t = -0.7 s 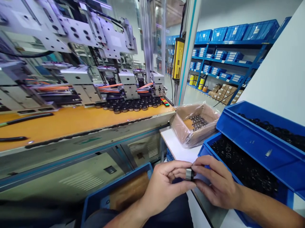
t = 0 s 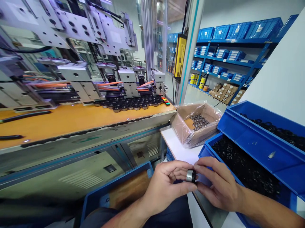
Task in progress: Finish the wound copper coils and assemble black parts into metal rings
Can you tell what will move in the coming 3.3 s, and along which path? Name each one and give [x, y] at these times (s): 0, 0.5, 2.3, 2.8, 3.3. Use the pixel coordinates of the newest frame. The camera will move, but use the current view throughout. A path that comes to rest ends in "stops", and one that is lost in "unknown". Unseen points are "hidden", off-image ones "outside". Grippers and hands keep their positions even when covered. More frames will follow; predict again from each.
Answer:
silver metal ring: [190, 175] [191, 178] hidden [185, 164] [184, 164]
black plastic insert: [194, 176] [195, 179] hidden [183, 163] [181, 163]

